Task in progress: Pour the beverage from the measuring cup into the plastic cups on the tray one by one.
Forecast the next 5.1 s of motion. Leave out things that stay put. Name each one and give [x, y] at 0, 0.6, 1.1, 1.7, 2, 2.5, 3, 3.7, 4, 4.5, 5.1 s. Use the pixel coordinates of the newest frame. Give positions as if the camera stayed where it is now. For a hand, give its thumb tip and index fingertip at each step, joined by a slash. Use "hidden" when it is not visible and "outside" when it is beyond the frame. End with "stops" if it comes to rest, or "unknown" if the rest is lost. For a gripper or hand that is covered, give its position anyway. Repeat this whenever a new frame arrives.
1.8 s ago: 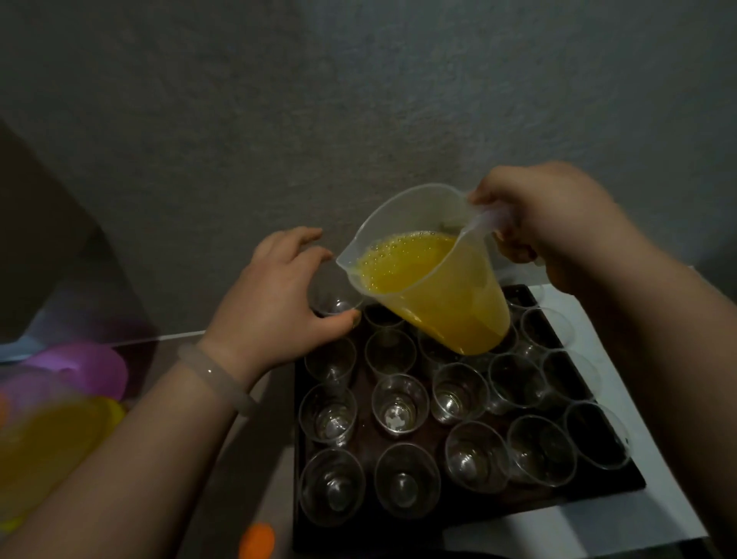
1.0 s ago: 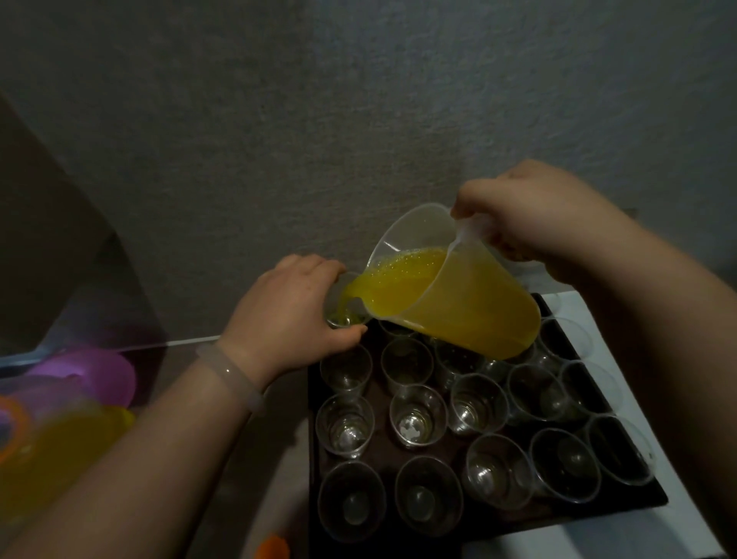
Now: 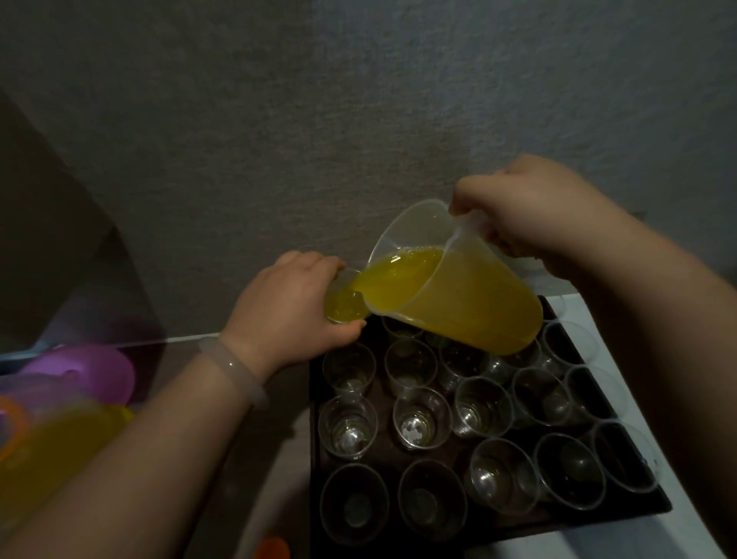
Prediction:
translucent measuring jug: [454, 280] [454, 282] [455, 270] [481, 271] [484, 273] [488, 274] [499, 276] [519, 279] [524, 275] [514, 278] [506, 285]
clear plastic cup: [346, 297] [346, 294] [348, 290] [356, 316] [356, 325] [354, 327] [356, 337] stops
clear plastic cup: [402, 326] [402, 326] [402, 326] [402, 326] [402, 326] [402, 326] [402, 326] [406, 317] [404, 295] [401, 295] [387, 298]
left hand: [369, 320]/[348, 257] [369, 314]/[348, 255] [365, 310]/[348, 252] [355, 330]/[374, 275] [350, 336]/[377, 292] [348, 333]/[377, 297] [380, 306]/[410, 269] [403, 332]/[425, 282] [407, 312]/[409, 257] [415, 314]/[420, 244] [406, 323]/[408, 256]
right hand: [444, 197]/[469, 224] [449, 200]/[468, 230] [497, 196]/[520, 221] [553, 209]/[568, 237] [555, 212]/[574, 241] [561, 215]/[577, 249] [571, 221]/[585, 250] [586, 230]/[607, 266] [594, 222]/[615, 258] [539, 200]/[555, 227] [484, 199]/[506, 232]

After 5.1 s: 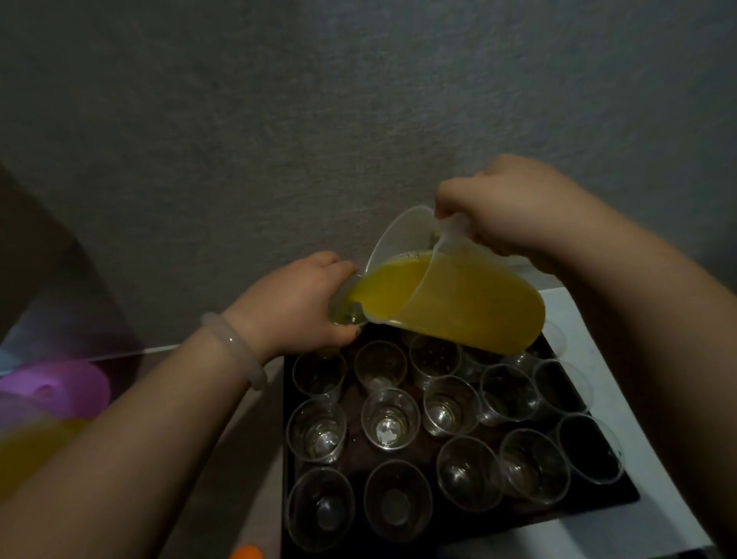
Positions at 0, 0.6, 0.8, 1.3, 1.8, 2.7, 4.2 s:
translucent measuring jug: [451, 286] [455, 288] [458, 289] [456, 291] [458, 286] [495, 264] [508, 271]
clear plastic cup: [349, 302] [347, 304] [348, 305] [349, 305] [352, 306] [378, 315] [374, 322]
left hand: [366, 326]/[369, 259] [366, 327]/[363, 258] [367, 328]/[364, 258] [367, 326]/[364, 255] [367, 322]/[364, 251] [373, 332]/[397, 282] [367, 333]/[392, 286]
right hand: [427, 201]/[448, 233] [429, 197]/[455, 228] [436, 188]/[452, 224] [431, 201]/[459, 232] [463, 201]/[478, 229] [567, 195]/[590, 220] [577, 208]/[598, 246]

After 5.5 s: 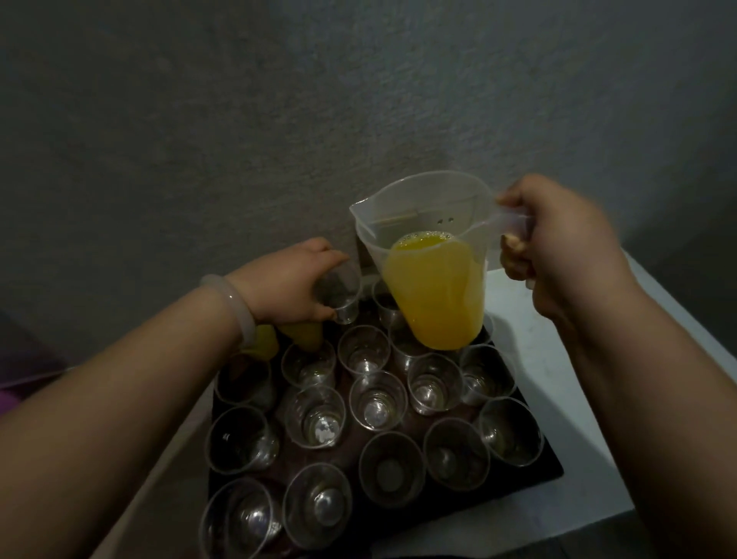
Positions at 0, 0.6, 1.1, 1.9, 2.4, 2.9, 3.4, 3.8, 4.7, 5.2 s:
translucent measuring jug: [430, 258] [410, 272] [406, 291] [408, 293] [409, 286] [400, 279] [440, 249] [456, 248] [451, 253] [475, 246]
clear plastic cup: [339, 288] [312, 295] [303, 298] [302, 307] [301, 308] [302, 295] [344, 284] [355, 292] [355, 311] [360, 322]
left hand: [337, 312]/[352, 249] [325, 312]/[331, 249] [323, 323]/[328, 257] [317, 331]/[324, 262] [319, 325]/[325, 257] [317, 308]/[314, 250] [352, 299]/[352, 241] [360, 307]/[369, 255] [347, 321]/[369, 275] [374, 303]/[388, 261]
right hand: [499, 192]/[512, 218] [416, 182]/[414, 206] [370, 195]/[393, 224] [370, 187]/[385, 219] [364, 188]/[378, 210] [436, 195]/[444, 222] [517, 179]/[528, 209] [532, 185]/[548, 211] [524, 197]/[530, 237] [557, 196]/[549, 225]

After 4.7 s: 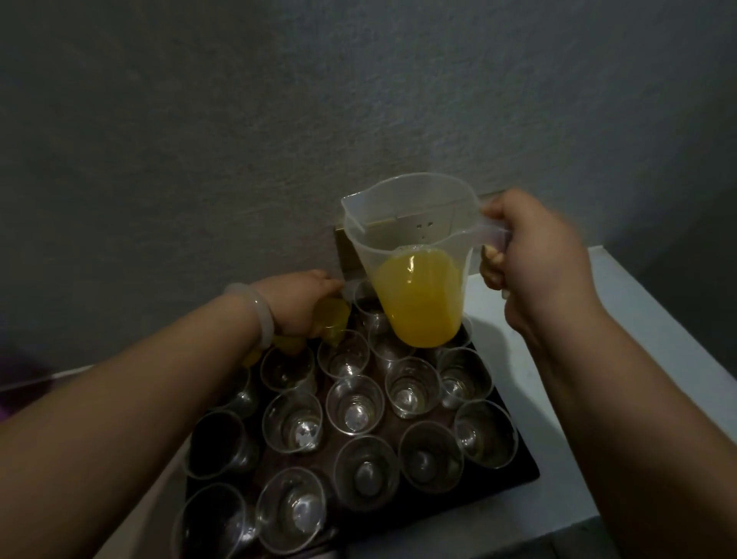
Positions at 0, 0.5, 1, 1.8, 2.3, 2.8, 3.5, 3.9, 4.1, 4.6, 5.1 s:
translucent measuring jug: [413, 257] [437, 250] [440, 241] [468, 229] [462, 235] [454, 246] stops
clear plastic cup: [371, 301] [371, 301] [376, 295] [380, 281] [360, 272] [347, 276] [349, 281] stops
left hand: [325, 325]/[348, 279] [350, 307]/[365, 265] [365, 311]/[391, 262] [380, 295]/[391, 236] [371, 295]/[371, 227] [371, 296]/[369, 230] [372, 300]/[369, 238] [370, 299]/[367, 238] [370, 300]/[367, 241] [369, 301]/[365, 237] [369, 301]/[364, 233]
right hand: [484, 202]/[486, 241] [515, 201]/[505, 229] [519, 192]/[513, 227] [537, 179]/[541, 206] [506, 159]/[524, 185] [429, 154]/[448, 189] [406, 160]/[438, 187] [402, 163]/[433, 187] [401, 162]/[427, 189] [403, 159]/[427, 190] [405, 161]/[434, 189]

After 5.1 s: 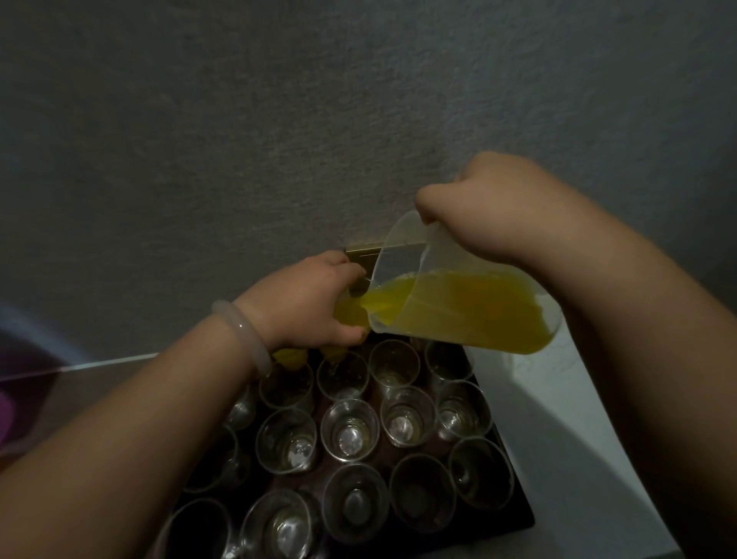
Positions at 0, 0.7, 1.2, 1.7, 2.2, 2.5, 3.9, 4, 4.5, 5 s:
translucent measuring jug: [458, 290] [453, 295] [485, 272] [493, 279] [489, 277] [494, 277] [499, 282] [499, 284] [527, 282] [544, 283]
clear plastic cup: [351, 308] [353, 305] [374, 301] [383, 316] [382, 327] [383, 328] [386, 331] [387, 332] [388, 347] [388, 347]
left hand: [373, 328]/[374, 259] [369, 317]/[367, 251] [382, 321]/[384, 261] [381, 333]/[404, 282] [379, 337]/[407, 296] [378, 337]/[403, 297] [378, 340]/[406, 299] [379, 337]/[407, 297] [423, 320]/[444, 274] [439, 333]/[456, 291]
right hand: [418, 198]/[445, 228] [475, 218]/[488, 243] [562, 216]/[576, 252] [565, 230]/[585, 263] [563, 231]/[575, 259] [569, 232]/[584, 260] [575, 237]/[585, 265] [575, 239]/[584, 266] [603, 240]/[616, 263] [613, 247]/[611, 266]

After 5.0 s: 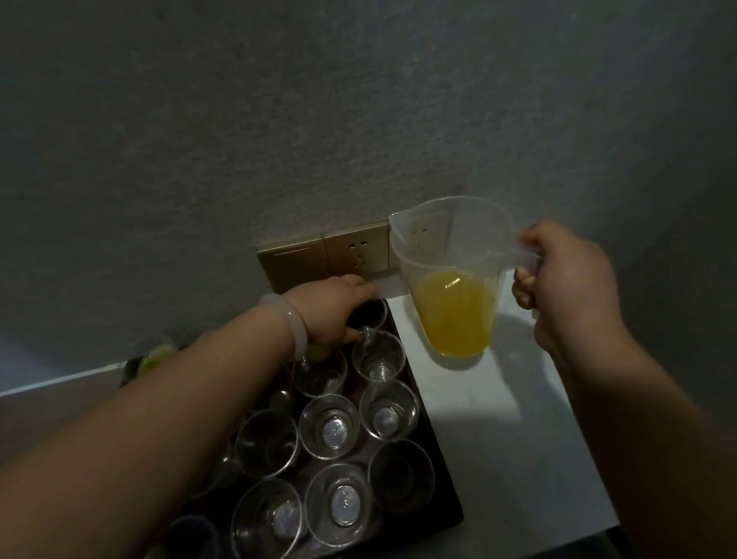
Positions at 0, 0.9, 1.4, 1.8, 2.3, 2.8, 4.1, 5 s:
translucent measuring jug: [451, 274] [418, 285] [403, 285] [409, 283] [408, 282] [407, 280] [439, 258] [460, 271]
clear plastic cup: [367, 316] [326, 302] [317, 300] [321, 302] [323, 302] [323, 302] [351, 288] [362, 309]
left hand: [365, 331]/[384, 284] [338, 314]/[339, 242] [339, 318]/[338, 250] [344, 325]/[343, 259] [342, 326]/[340, 255] [342, 324]/[339, 253] [358, 304]/[355, 240] [358, 325]/[383, 269]
right hand: [520, 230]/[514, 253] [457, 215]/[463, 233] [374, 196]/[409, 228] [358, 193]/[397, 222] [354, 189]/[397, 217] [353, 186]/[396, 214] [506, 196]/[506, 237] [527, 227]/[510, 262]

